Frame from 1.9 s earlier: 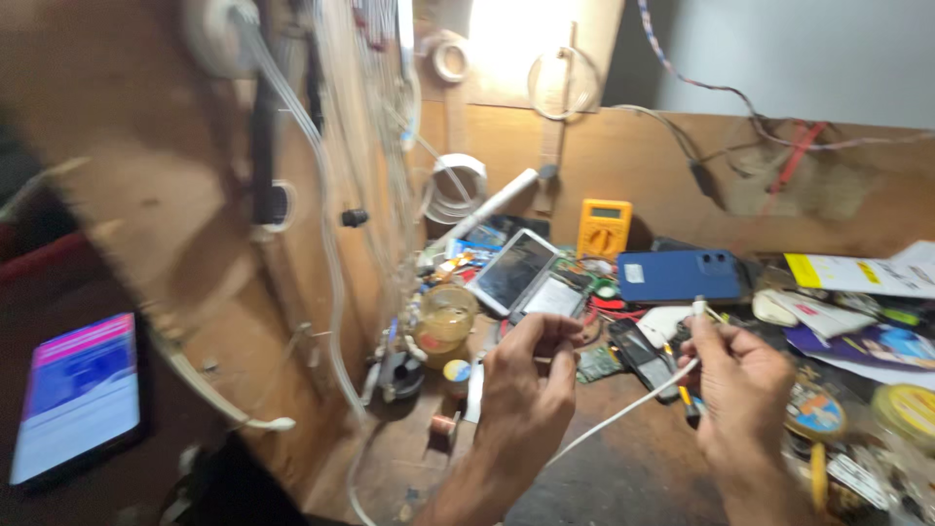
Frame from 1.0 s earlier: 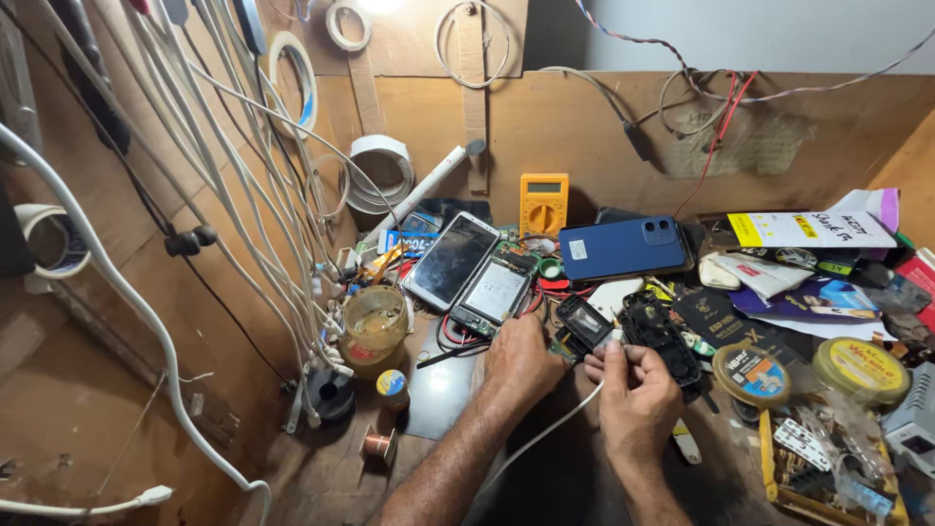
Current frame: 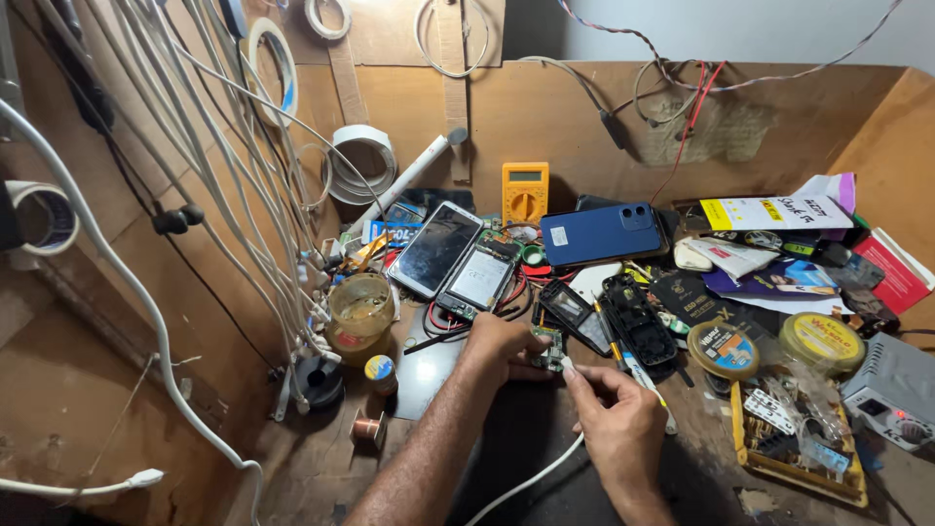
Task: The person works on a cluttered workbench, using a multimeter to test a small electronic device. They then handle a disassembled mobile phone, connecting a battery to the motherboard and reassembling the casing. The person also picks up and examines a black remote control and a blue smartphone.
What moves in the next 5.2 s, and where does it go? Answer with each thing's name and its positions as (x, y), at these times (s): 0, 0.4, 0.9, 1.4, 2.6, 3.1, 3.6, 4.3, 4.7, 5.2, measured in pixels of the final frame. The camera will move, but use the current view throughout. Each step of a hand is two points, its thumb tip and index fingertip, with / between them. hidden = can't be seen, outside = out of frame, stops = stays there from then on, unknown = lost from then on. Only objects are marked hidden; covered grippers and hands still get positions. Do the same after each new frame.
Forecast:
white charging cable: (541, 475) (533, 477) (527, 474) (524, 483) (526, 484) (523, 485) (521, 491) (523, 486) (548, 472) (548, 472)
right hand: (570, 374)/(574, 368) (565, 376)/(570, 383) (565, 371)/(574, 377) (573, 372)/(582, 380) (563, 370)/(573, 374) (563, 369)/(574, 372) (557, 369)/(567, 369) (555, 368)/(566, 371) (571, 334)/(591, 299) (558, 329)/(563, 292)

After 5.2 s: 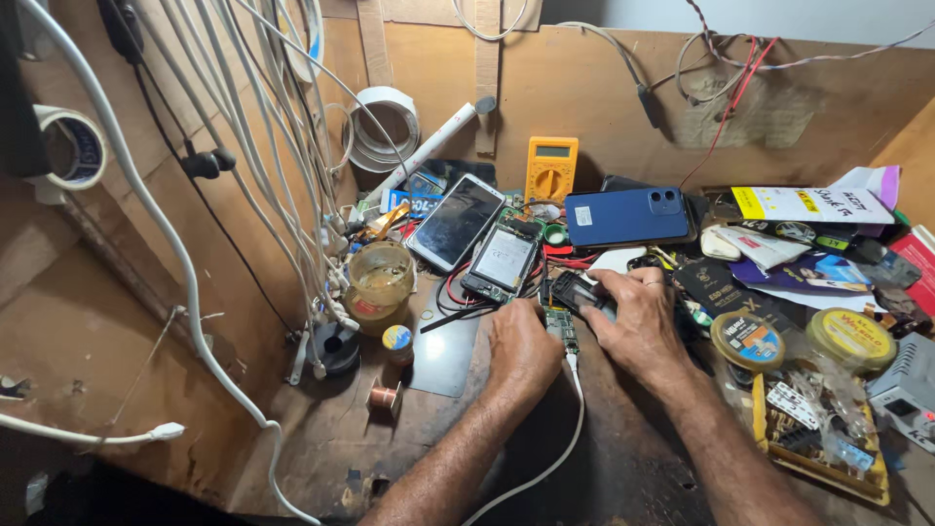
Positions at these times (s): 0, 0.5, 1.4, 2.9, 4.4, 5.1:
opened smartphone with silver panel: (504, 259) (504, 259) (504, 259) (532, 233) (743, 242) (750, 256)
left hand: (562, 320)/(553, 320) (561, 319)/(552, 324) (546, 316)/(535, 304) (524, 261)/(496, 229) (784, 279)/(753, 236) (776, 242)/(741, 217)
right hand: (583, 310)/(590, 273) (580, 317)/(587, 262) (576, 296)/(590, 270) (579, 292)/(591, 275) (592, 289)/(603, 275) (595, 288)/(608, 274)

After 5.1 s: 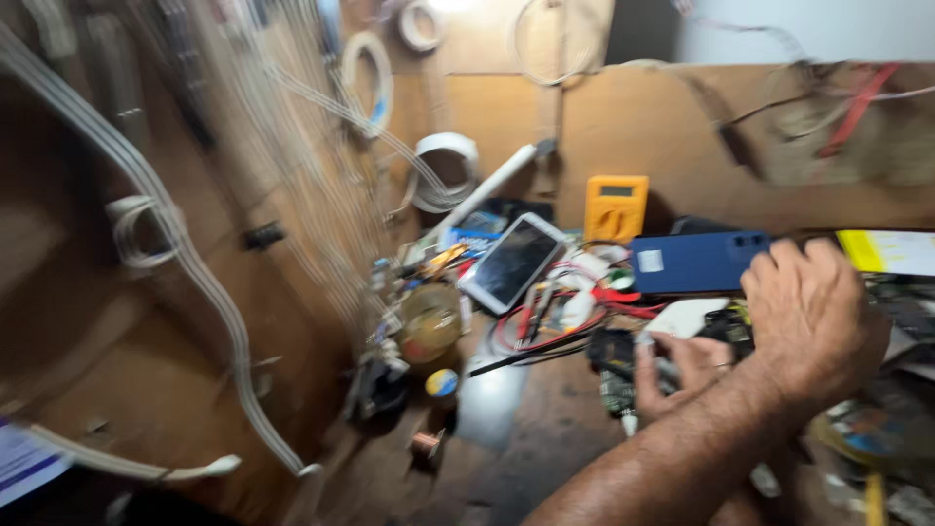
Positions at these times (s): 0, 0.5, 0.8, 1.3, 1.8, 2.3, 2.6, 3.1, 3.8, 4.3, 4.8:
red multimeter probe: (526, 319) hidden hidden hidden (539, 284) (567, 304) (576, 315) (614, 319) (628, 317) stops
black multimeter probe: (541, 313) hidden hidden hidden (546, 290) (577, 316) (588, 326) (628, 331) (643, 324) stops
left hand: (864, 313)/(818, 281) (539, 291)/(532, 276) (532, 305)/(527, 293) (539, 316)/(527, 299) (554, 310)/(547, 306) (569, 323)/(567, 323) (569, 332)/(575, 321) (586, 234)/(597, 232) (610, 251)/(605, 244) (613, 241)/(613, 236) (616, 219)/(606, 229)
right hand: (642, 349)/(658, 334) (628, 357)/(638, 341) (624, 363)/(637, 345) (625, 361)/(635, 343) (627, 351)/(636, 334) (582, 342)/(583, 329) (587, 352)/(580, 342) (632, 356)/(640, 332) (638, 348)/(645, 340) (639, 347)/(643, 342) (643, 347)/(652, 340)

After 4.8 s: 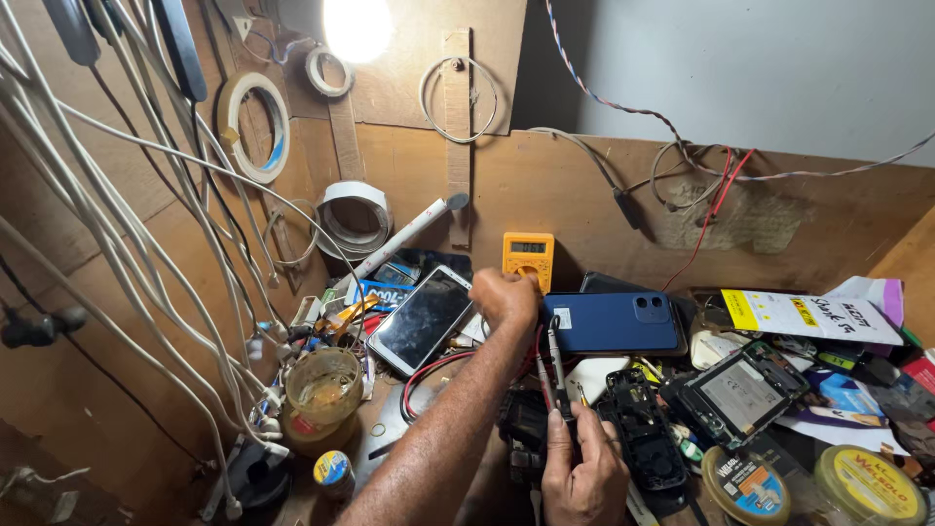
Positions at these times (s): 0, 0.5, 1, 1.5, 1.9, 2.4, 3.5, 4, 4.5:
red multimeter probe: (544, 380) (549, 381) (559, 367) (557, 382) (555, 381) (527, 401) (476, 430) (455, 427) (458, 425)
black multimeter probe: (561, 386) (565, 384) (577, 367) (575, 385) (573, 385) (542, 407) (501, 433) (572, 423) (613, 416)
left hand: (533, 275)/(524, 286) (534, 305)/(529, 299) (531, 263)/(525, 270) (530, 276)/(532, 290) (527, 278)/(529, 289) (555, 411)/(531, 421) (477, 431)/(496, 470) (463, 422)/(465, 417) (479, 438)/(456, 405)
right hand: (559, 416)/(569, 406) (560, 416)/(569, 409) (571, 398)/(583, 391) (568, 416)/(579, 408) (566, 416)/(580, 406) (543, 458)/(552, 433) (510, 477)/(510, 452) (550, 432)/(543, 429) (583, 441)/(594, 417)

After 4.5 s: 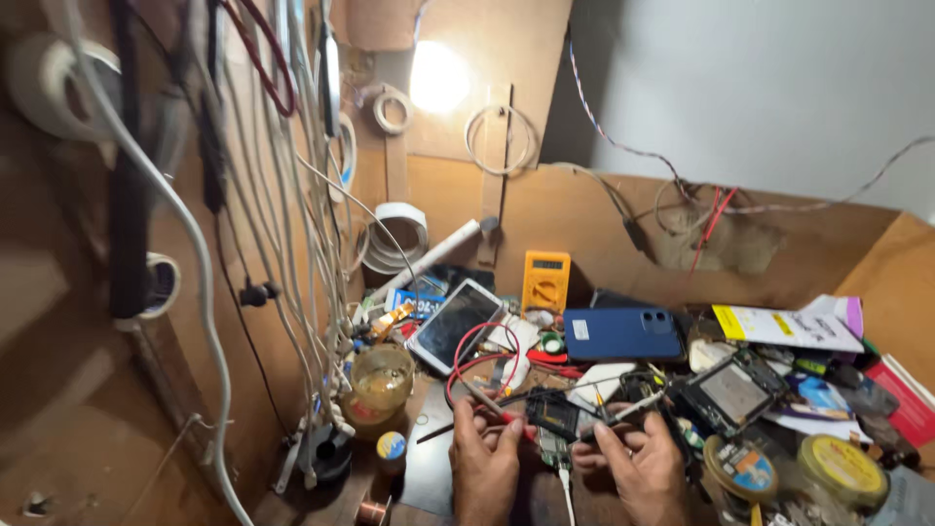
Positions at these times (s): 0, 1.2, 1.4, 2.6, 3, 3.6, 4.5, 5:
black multimeter probe: (628, 411) (625, 429) (633, 432) (625, 442) stops
left hand: (515, 422)/(494, 394) (529, 420)/(514, 401) (528, 418)/(513, 406) (519, 431)/(505, 409) (521, 427)/(504, 403) (520, 428)/(506, 404) (521, 428)/(506, 403) (531, 426)/(518, 405)
right hand: (602, 432)/(610, 413) (592, 443)/(594, 436) (605, 439)/(606, 432) (596, 446)/(601, 444) (595, 445)/(599, 440) (591, 447)/(592, 441) (589, 443)/(591, 443) (598, 447)/(599, 443)

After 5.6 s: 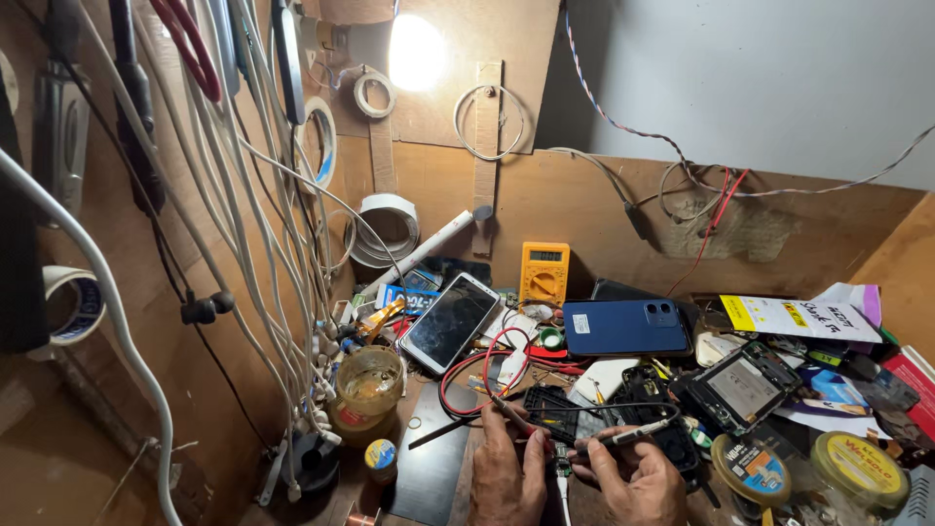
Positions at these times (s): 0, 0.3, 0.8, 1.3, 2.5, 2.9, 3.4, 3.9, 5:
red multimeter probe: (514, 418) (515, 419) (517, 417) (517, 418) (521, 419) stops

